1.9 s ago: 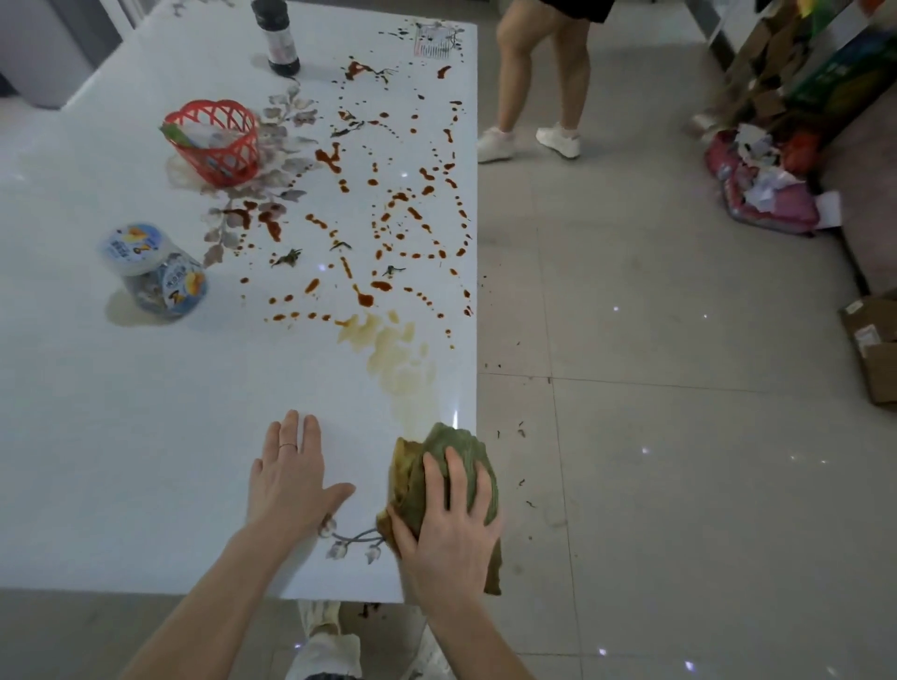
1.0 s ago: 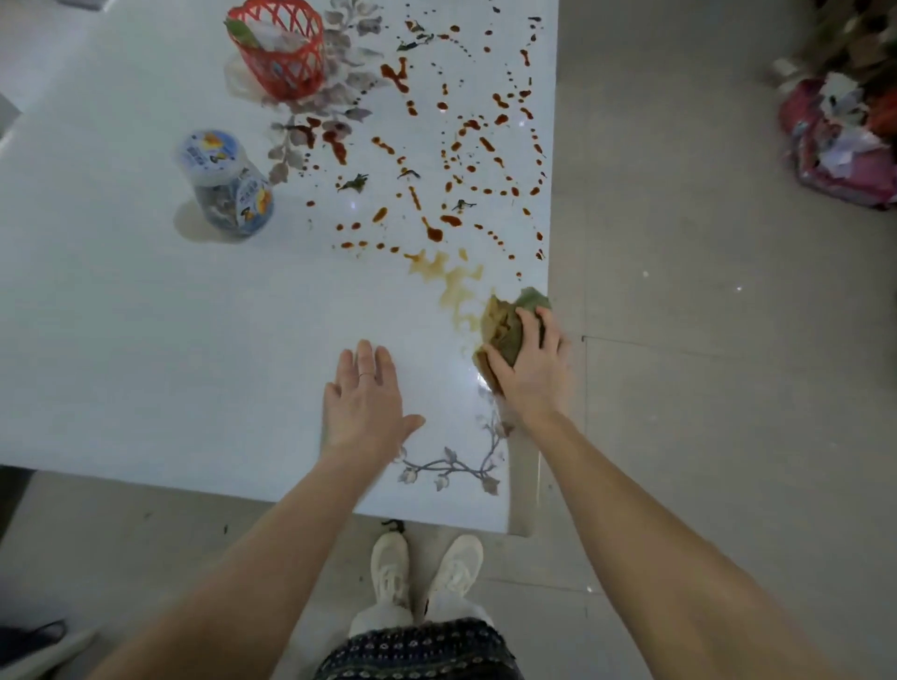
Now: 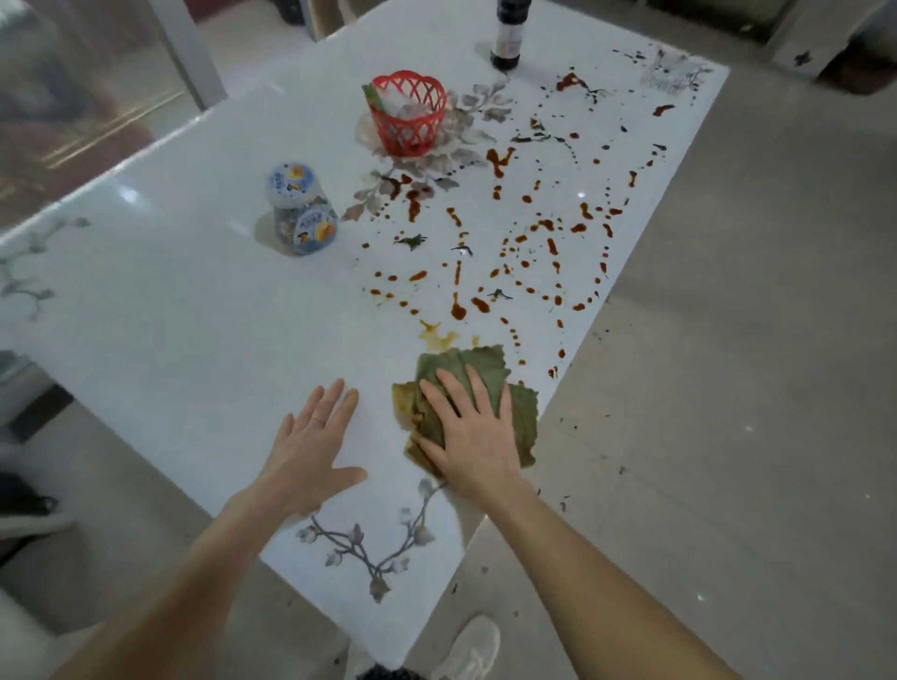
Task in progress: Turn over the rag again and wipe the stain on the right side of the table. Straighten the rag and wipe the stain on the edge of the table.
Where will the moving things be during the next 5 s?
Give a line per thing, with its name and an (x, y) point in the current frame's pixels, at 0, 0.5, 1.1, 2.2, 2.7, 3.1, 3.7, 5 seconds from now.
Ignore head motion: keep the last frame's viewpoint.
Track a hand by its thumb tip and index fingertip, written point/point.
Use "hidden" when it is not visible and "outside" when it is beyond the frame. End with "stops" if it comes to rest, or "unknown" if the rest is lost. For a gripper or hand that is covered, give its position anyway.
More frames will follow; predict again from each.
green and yellow rag: (464, 409) (453, 387) (446, 391) (463, 335) (462, 312) (455, 298) (434, 271) (391, 375)
left hand: (368, 463)/(350, 383) (366, 466)/(346, 382) (388, 398)/(374, 383) (395, 264)/(393, 273) (479, 314)/(469, 306) (393, 319)/(388, 311) (407, 338)/(373, 282) (288, 388)/(276, 371)
right hand: (414, 433)/(427, 388) (401, 416)/(413, 363) (481, 361)/(463, 359) (530, 314)/(499, 320) (499, 259)/(428, 293) (485, 280)/(451, 285) (462, 238)/(429, 246) (367, 440)/(347, 400)

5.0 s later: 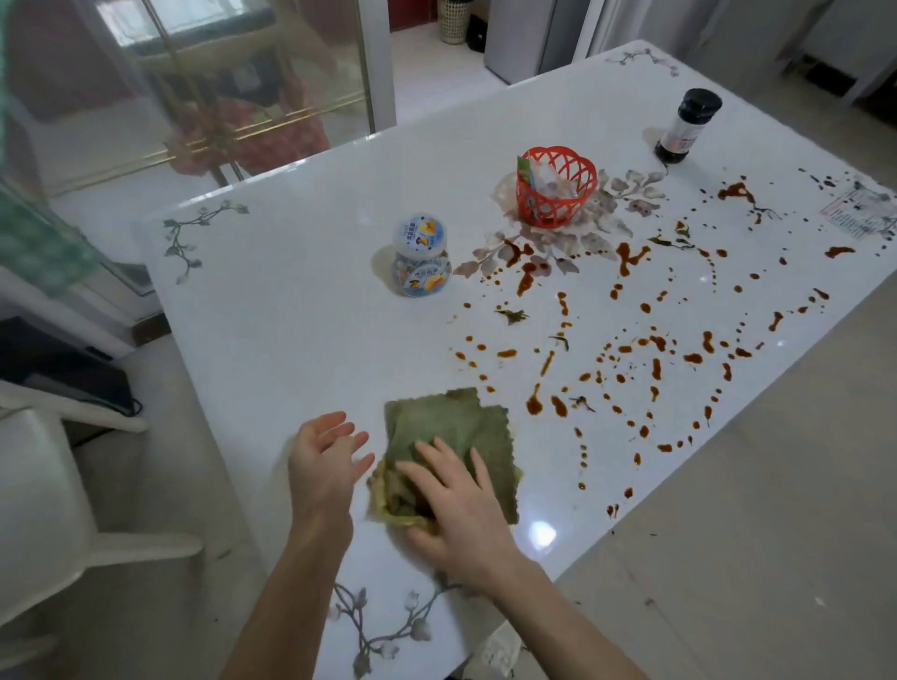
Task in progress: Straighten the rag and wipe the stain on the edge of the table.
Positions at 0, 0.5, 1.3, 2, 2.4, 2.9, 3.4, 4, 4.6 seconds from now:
green and yellow rag: (446, 457) (451, 464) (535, 485) (444, 563) (400, 594) (360, 634) (565, 529) (389, 452) (492, 449)
left hand: (350, 439)/(346, 417) (367, 452)/(374, 431) (366, 486)/(387, 459) (366, 487)/(383, 463) (302, 498)/(318, 473) (292, 490)/(307, 467) (310, 503)/(325, 482) (247, 496)/(255, 472) (246, 483)/(260, 461)
right hand: (402, 516)/(398, 464) (394, 485)/(402, 433) (474, 498)/(491, 445) (398, 641)/(391, 581) (359, 663)/(338, 578) outside/(300, 664) (558, 568)/(523, 519) (368, 480)/(375, 435) (460, 458)/(480, 421)

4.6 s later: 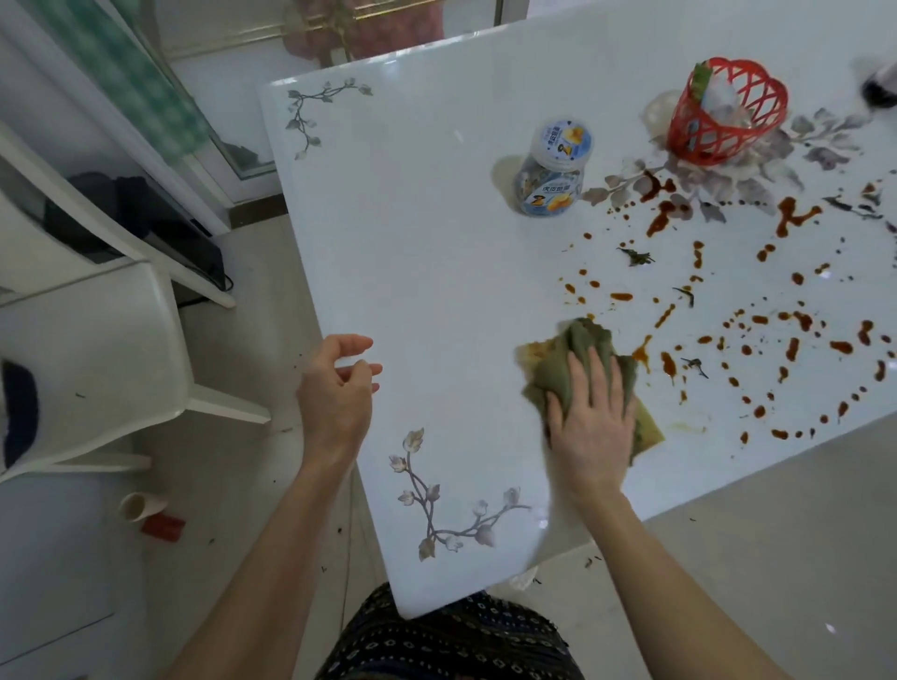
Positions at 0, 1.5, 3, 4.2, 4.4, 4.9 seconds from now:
green and yellow rag: (587, 390) (710, 425) (670, 361) (658, 323) (637, 323) (640, 301)
left hand: (352, 362)/(368, 343) (541, 398)/(556, 383) (559, 366)/(535, 318) (523, 358)/(513, 319) (518, 350)/(506, 315) (511, 336)/(502, 299)
right hand: (552, 391)/(578, 359) (673, 430)/(691, 388) (637, 377)/(646, 324) (635, 313)/(631, 285) (620, 310)/(615, 287) (605, 284)/(612, 257)

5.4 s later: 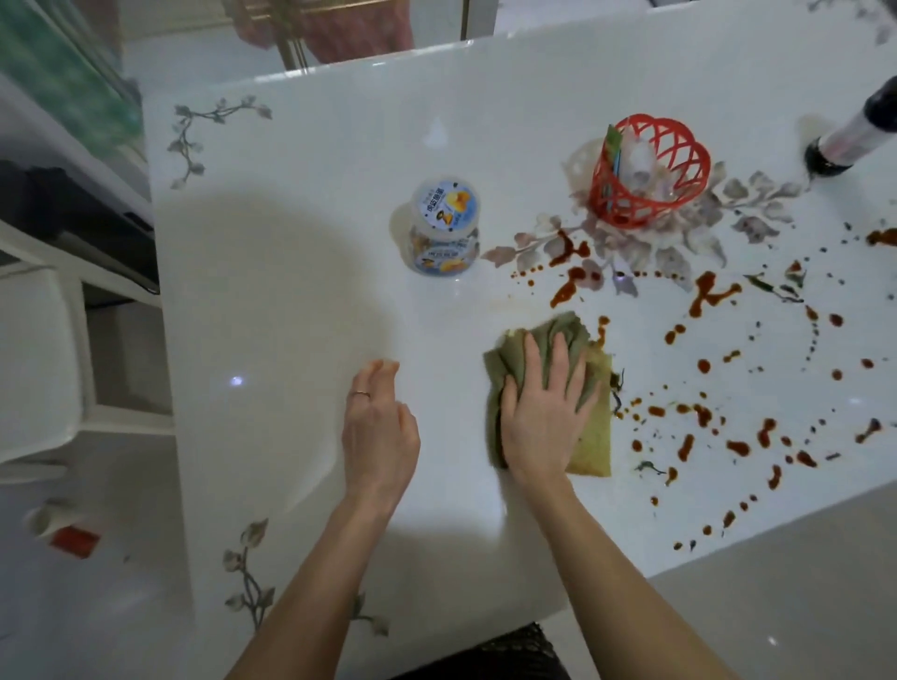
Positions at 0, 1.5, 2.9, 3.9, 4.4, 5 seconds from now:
green and yellow rag: (549, 397) (535, 331) (590, 355) (490, 353) (524, 383) (512, 368)
left hand: (392, 409)/(391, 369) (440, 366)/(445, 322) (473, 347)/(479, 311) (405, 354)/(407, 319) (400, 364)/(405, 326) (408, 366)/(415, 329)
right hand: (512, 377)/(533, 340) (493, 317)/(500, 285) (548, 320)/(592, 303) (426, 329)/(437, 296) (498, 362)/(494, 332) (462, 375)/(471, 326)

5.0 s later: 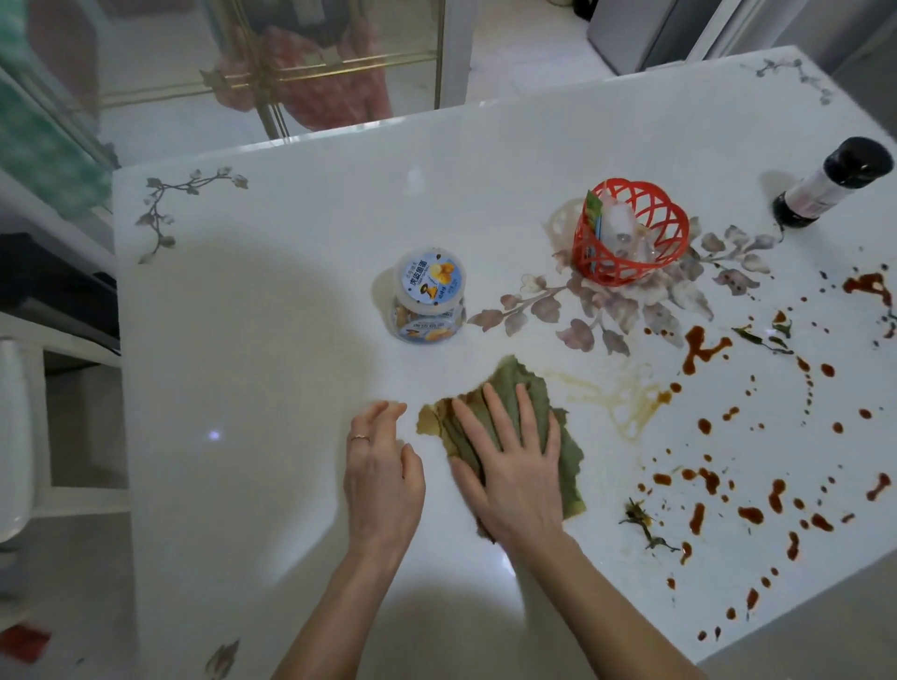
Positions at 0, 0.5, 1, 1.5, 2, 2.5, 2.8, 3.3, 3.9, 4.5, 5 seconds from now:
green and yellow rag: (507, 442) (514, 418) (559, 422) (536, 343) (528, 310) (584, 361) (579, 407) (603, 444) (602, 561) (677, 565) (702, 581)
left hand: (395, 448)/(401, 406) (406, 448)/(414, 407) (421, 459)/(430, 420) (439, 437)/(449, 399) (455, 437)/(468, 402) (457, 426)/(470, 390) (472, 433)/(487, 399) (497, 465)/(507, 428) (522, 526)/(535, 487) (550, 588)/(558, 537) (581, 603)/(581, 554)
right hand: (454, 452)/(461, 398) (472, 426)/(479, 383) (528, 388)/(543, 366) (499, 364)/(495, 330) (485, 295)/(510, 260) (545, 332)/(575, 302) (539, 387)/(556, 352) (570, 432)/(570, 389) (557, 571)/(550, 514) (630, 583)/(619, 524) (653, 623)/(646, 549)

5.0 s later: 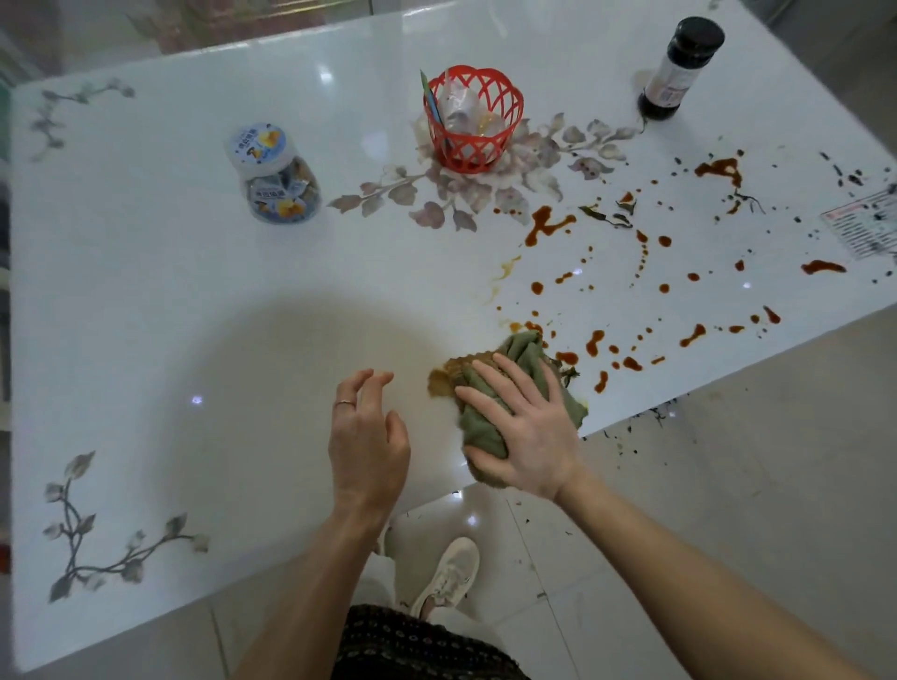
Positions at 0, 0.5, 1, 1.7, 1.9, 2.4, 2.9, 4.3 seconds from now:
green and yellow rag: (510, 407) (566, 387) (587, 369) (530, 346) (508, 305) (483, 293) (521, 264) (508, 313)
left hand: (384, 413)/(387, 375) (409, 411)/(414, 372) (433, 398)/(439, 359) (415, 347)/(421, 312) (423, 332)/(426, 298) (385, 327)/(385, 292) (382, 310)/(384, 276) (407, 312)/(408, 279)
right hand: (464, 442)/(465, 384) (527, 398)/(520, 355) (553, 378)/(541, 336) (489, 358)/(485, 307) (472, 316)/(461, 282) (422, 321)/(399, 273) (506, 224)/(503, 194) (446, 335)/(454, 293)

